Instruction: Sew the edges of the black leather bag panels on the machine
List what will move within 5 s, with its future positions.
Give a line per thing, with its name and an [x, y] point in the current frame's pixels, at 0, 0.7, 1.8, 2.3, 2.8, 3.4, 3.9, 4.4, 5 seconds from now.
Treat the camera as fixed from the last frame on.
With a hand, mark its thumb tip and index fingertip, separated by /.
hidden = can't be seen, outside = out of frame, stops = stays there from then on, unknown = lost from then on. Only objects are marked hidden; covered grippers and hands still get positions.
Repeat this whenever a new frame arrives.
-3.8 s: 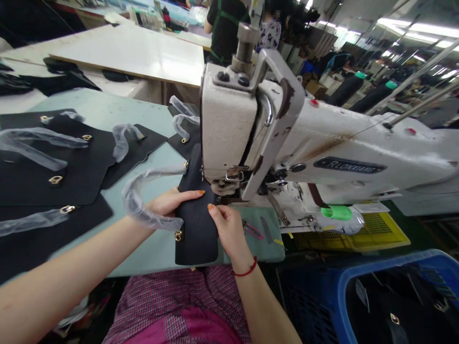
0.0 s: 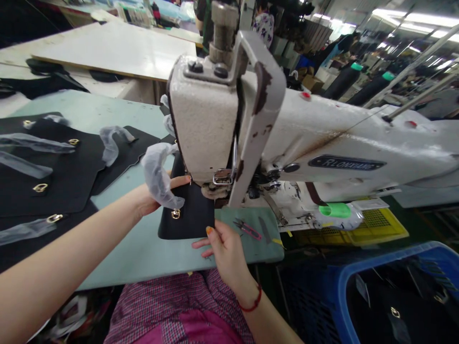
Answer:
black leather bag panel with plastic-wrapped handle: [188, 196] [185, 200] [185, 197] [180, 182] [174, 176] [163, 212] [160, 218] [164, 217] [166, 224]
right hand: [208, 225]/[199, 221] [210, 238]/[199, 232] [211, 219]/[207, 234] [212, 202]/[205, 214] [208, 214]/[202, 223] [218, 220]/[211, 229] [207, 207]/[211, 228] [204, 207]/[213, 227] [210, 205]/[220, 222]

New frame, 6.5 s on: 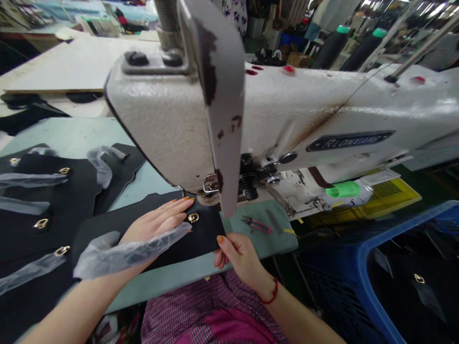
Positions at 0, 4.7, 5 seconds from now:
black leather bag panel with plastic-wrapped handle: [151, 236] [151, 269] [150, 269]
left hand: [184, 227]/[188, 216] [208, 197]/[211, 187] [210, 199]/[216, 190]
right hand: [219, 236]/[217, 261] [201, 207]/[194, 211] [202, 207]/[195, 210]

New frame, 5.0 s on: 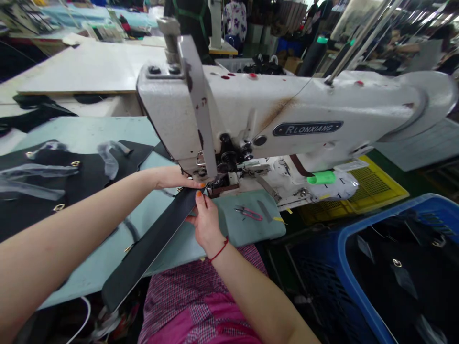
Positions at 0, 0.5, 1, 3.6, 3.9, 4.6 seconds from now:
black leather bag panel with plastic-wrapped handle: [152, 241] [153, 251] [149, 228] [143, 234] [142, 232] [127, 214]
left hand: [205, 185]/[211, 179] [207, 187]/[203, 189] [195, 187]/[195, 188] [204, 181]/[204, 180] [196, 187]/[198, 184] [184, 196]/[195, 186]
right hand: [198, 191]/[192, 196] [202, 192]/[193, 196] [186, 208]/[186, 200] [207, 208]/[212, 222] [209, 208]/[213, 222] [200, 192]/[193, 189]

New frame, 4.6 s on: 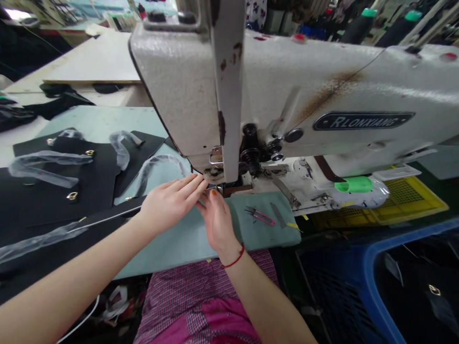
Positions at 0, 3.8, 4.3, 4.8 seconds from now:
black leather bag panel with plastic-wrapped handle: [133, 212] [149, 230] [156, 244] [161, 253]
left hand: [193, 195]/[205, 185] [214, 184]/[220, 176] unknown
right hand: [210, 192]/[203, 189] [205, 188]/[200, 199] [205, 192]/[205, 207] [207, 193]/[207, 208]

